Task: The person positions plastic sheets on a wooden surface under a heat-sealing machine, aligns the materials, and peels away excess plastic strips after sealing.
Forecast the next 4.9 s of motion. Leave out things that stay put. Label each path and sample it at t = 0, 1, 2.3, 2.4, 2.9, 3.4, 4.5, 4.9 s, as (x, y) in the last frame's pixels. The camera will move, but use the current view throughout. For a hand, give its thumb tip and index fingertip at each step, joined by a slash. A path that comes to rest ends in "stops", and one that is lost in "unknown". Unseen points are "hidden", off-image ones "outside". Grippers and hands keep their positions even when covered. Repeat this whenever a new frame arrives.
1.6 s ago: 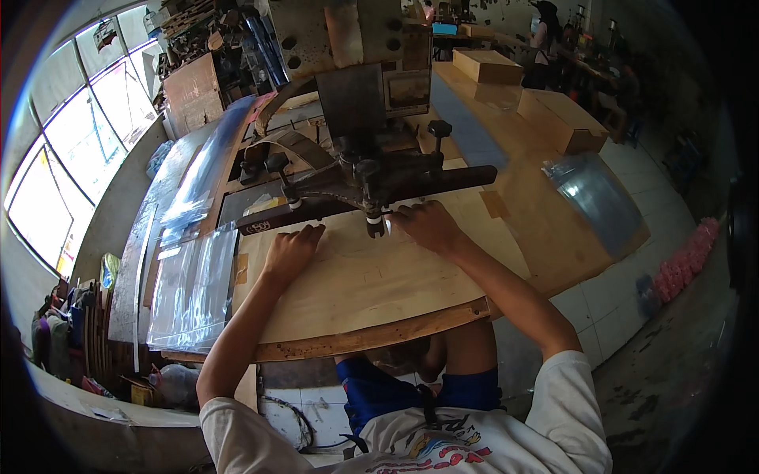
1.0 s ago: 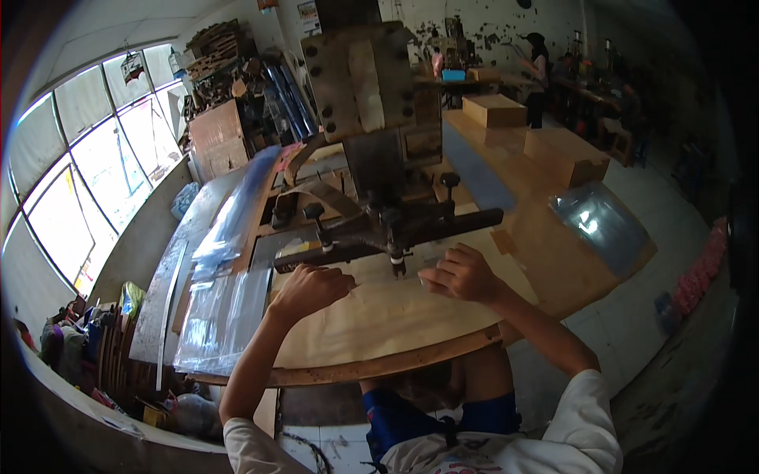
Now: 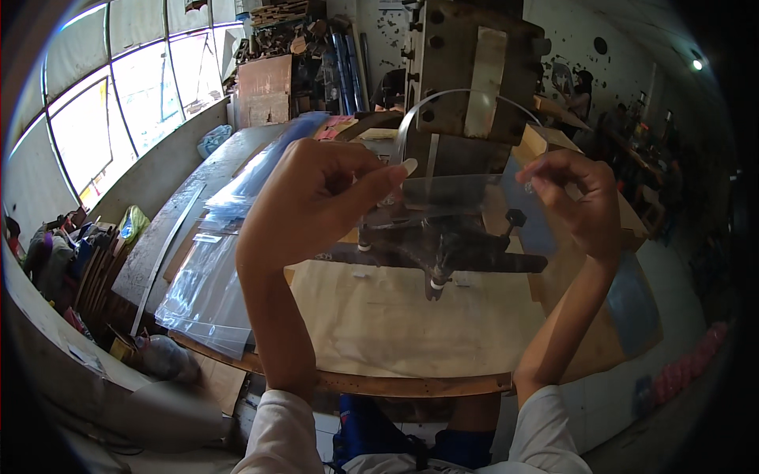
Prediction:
clear plastic bag with loop handle: (441, 263) (424, 280) (591, 427) (573, 439) (546, 430) (567, 417) hidden hidden
right hand: (533, 178)/(526, 171) (533, 216)/(530, 189) (653, 415)/(660, 402) (627, 434)/(632, 426) (570, 452)/(570, 451) (602, 432)/(604, 430) unknown

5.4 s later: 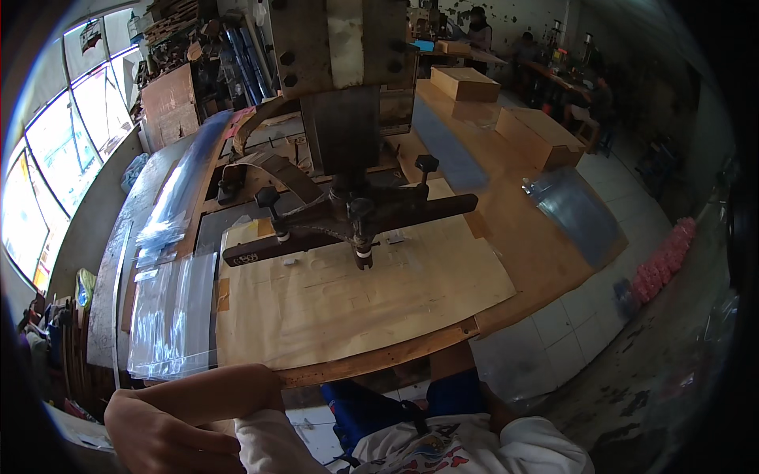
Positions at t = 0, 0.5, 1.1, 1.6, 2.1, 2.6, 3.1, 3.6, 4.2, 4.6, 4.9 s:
left hand: outside outside outside outside (441, 466)/(430, 440) outside/(468, 458) (472, 448)/(498, 430) (473, 456)/(500, 434) (473, 461)/(503, 440) (461, 470)/(504, 444) (456, 444)/(469, 422)

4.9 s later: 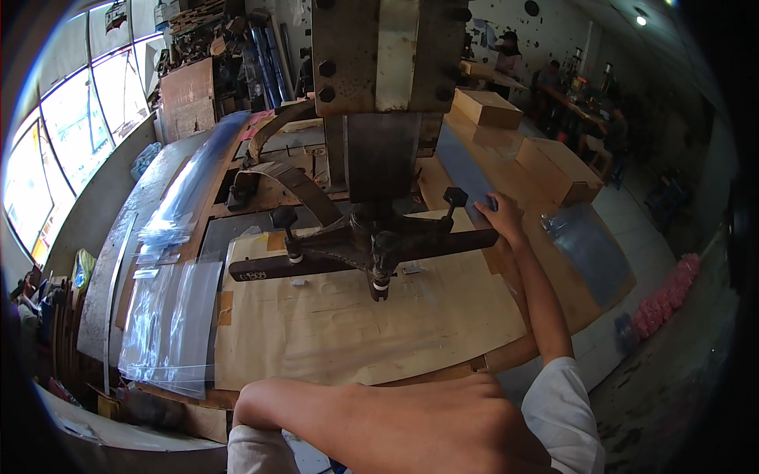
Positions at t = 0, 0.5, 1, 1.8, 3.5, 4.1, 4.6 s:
left hand: outside outside outside/(491, 453) outside/(406, 472) outside outside/(430, 470) outside/(424, 468)

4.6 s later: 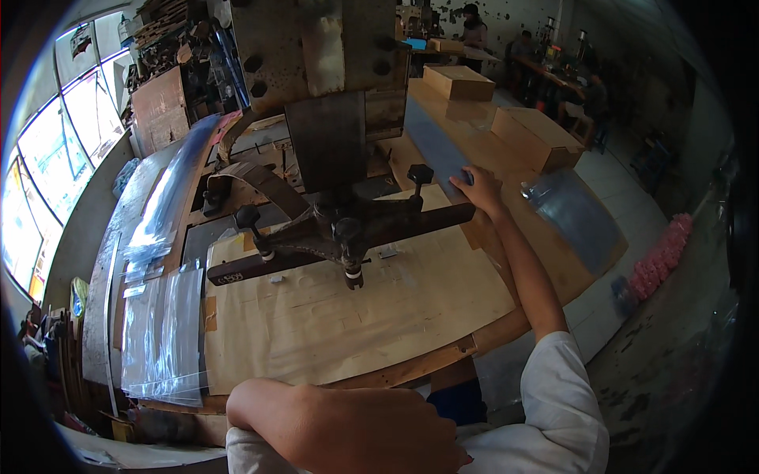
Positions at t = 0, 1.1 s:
left hand: outside/(411, 461) outside/(464, 465)

